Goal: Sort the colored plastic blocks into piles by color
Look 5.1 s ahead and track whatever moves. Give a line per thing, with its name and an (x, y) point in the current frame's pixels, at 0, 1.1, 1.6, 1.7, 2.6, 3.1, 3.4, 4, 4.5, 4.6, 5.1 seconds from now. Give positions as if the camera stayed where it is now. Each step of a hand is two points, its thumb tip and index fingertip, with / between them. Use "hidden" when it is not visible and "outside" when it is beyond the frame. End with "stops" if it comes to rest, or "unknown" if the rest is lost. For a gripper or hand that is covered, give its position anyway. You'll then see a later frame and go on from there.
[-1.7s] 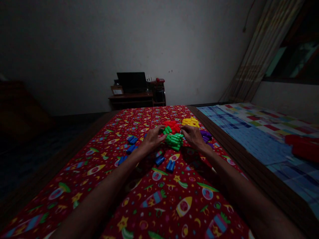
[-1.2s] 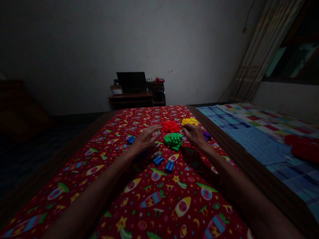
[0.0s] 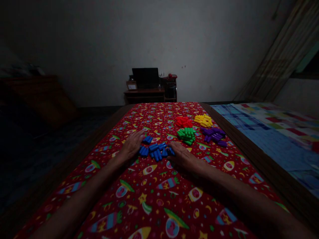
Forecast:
small blue plastic block: (148, 140) (167, 145) stops
blue plastic block: (170, 151) hidden (182, 157) (191, 156) (191, 160) (192, 160) (192, 160) (200, 156) (204, 153) stops
blue plastic block: (157, 155) hidden (156, 160) (156, 160) (172, 160) (175, 164) (185, 168) (191, 162) (206, 161) stops
blue plastic block: (144, 151) (149, 157) (143, 154) stops
left hand: (145, 138)/(148, 133) (150, 144)/(155, 145) (149, 144)/(153, 145) (150, 144)/(153, 145) (173, 164)/(173, 162) (175, 168)/(175, 164) (178, 173)/(178, 168) (164, 165)/(167, 160) (169, 166)/(171, 160) (169, 165)/(171, 159) (182, 172)/(179, 151)

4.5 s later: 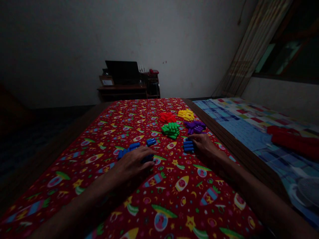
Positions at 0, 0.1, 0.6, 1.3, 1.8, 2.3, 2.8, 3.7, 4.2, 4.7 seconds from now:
small blue plastic block: (151, 142) (151, 142) (151, 142) (151, 142) (171, 155) (198, 152) (198, 152) (198, 150) (198, 150) hidden
blue plastic block: (134, 146) (134, 146) (134, 146) (134, 146) (134, 146) (135, 147) (157, 151) (193, 142) (194, 142) hidden
blue plastic block: (123, 153) (123, 153) (123, 153) (123, 153) (123, 153) (123, 153) (123, 153) (130, 160) (154, 158) (158, 156)
left hand: (154, 162)/(156, 156) (155, 161)/(156, 155) (168, 166)/(164, 146) (143, 146)/(145, 141) (171, 159)/(170, 145) (138, 147)/(138, 143) (156, 156)/(158, 142) (126, 159)/(132, 150) (156, 162)/(157, 154) (158, 160)/(160, 147)
right hand: (193, 139)/(187, 138) (194, 138)/(188, 137) (169, 171)/(161, 166) (193, 141)/(187, 139) (176, 160)/(168, 152) (199, 151)/(202, 152) (184, 150)/(180, 149) (196, 137)/(192, 138) (166, 173)/(158, 162) (185, 148)/(181, 145)

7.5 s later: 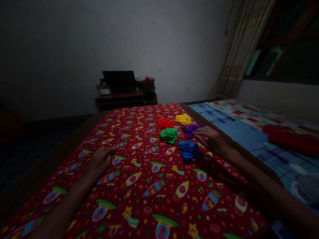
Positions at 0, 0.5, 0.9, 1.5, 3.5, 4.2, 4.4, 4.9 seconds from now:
pile of red blocks: (165, 123) (165, 123) (165, 123) (165, 123) hidden (146, 144) (146, 144) (142, 144)
pile of yellow blocks: (183, 119) (183, 119) (183, 119) (183, 119) hidden (146, 139) (146, 139) (140, 139)
pile of green blocks: (168, 135) (168, 135) (168, 135) (168, 135) (168, 135) (168, 135) (168, 135) (157, 151)
pile of purple blocks: (191, 131) (191, 131) (191, 131) (191, 131) hidden (184, 137) (183, 137) (156, 133)
pile of blue blocks: (189, 151) (189, 151) (189, 151) (189, 151) (189, 151) (189, 151) (189, 151) (175, 148)
left hand: (111, 155)/(116, 153) (101, 151)/(103, 148) (90, 152)/(87, 150) (90, 153)/(86, 151) (93, 151)/(94, 151) (117, 149)/(117, 142) (180, 176)/(187, 162) (180, 165)/(184, 162)
right hand: (196, 138)/(193, 138) (210, 120)/(206, 123) (208, 120)/(204, 124) (207, 121)/(204, 125) unknown

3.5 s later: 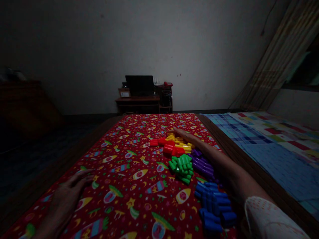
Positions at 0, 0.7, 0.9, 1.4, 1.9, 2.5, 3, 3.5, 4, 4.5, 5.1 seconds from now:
pile of yellow blocks: hidden (153, 170) (153, 170) (145, 169) hidden hidden hidden hidden hidden hidden hidden
pile of green blocks: (181, 167) (181, 167) (181, 167) (165, 189) hidden hidden hidden hidden hidden hidden hidden
pile of purple blocks: hidden (204, 170) (203, 168) (168, 160) hidden hidden hidden hidden hidden hidden hidden
pile of blue blocks: (214, 204) (214, 204) (214, 204) (192, 191) hidden hidden hidden hidden hidden hidden hidden
heap of mixed colored blocks: hidden hidden hidden hidden (149, 183) (132, 177) (131, 184) (129, 184) (133, 182) (129, 187) (129, 184)
left hand: (89, 175)/(92, 173) (115, 179)/(119, 165) outside (199, 232)/(205, 225) (137, 182)/(145, 170) (139, 225)/(147, 194) (120, 180)/(124, 167) (107, 178)/(113, 168) (109, 180)/(106, 164) (131, 228)/(123, 182) (118, 169)/(116, 154)

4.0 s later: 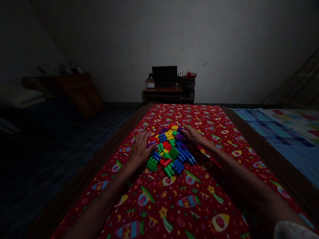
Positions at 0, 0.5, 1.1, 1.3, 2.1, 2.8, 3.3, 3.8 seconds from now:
heap of mixed colored blocks: (169, 150) (166, 153) (167, 151) (162, 150) (157, 149) (163, 149) (154, 150) (153, 149)
left hand: (156, 145)/(152, 135) (168, 177)/(163, 148) (159, 140)/(155, 131) (158, 140)/(159, 135) (154, 178)/(157, 157) (146, 137)/(148, 129) (141, 136)/(146, 130) (152, 122)/(155, 125)
right hand: (182, 131)/(180, 129) (168, 130)/(166, 132) (186, 180)/(178, 152) (169, 166)/(166, 146) (159, 130)/(161, 133) (181, 152)/(178, 136) (163, 160)/(158, 142) (162, 137)/(163, 132)

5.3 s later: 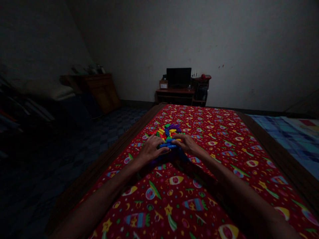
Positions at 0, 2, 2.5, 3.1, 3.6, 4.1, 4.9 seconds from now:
heap of mixed colored blocks: (166, 139) (164, 148) stops
right hand: (173, 141)/(171, 141) (166, 121)/(168, 127) (174, 125)/(172, 133) (248, 148)/(245, 152) (251, 155)/(246, 151) stops

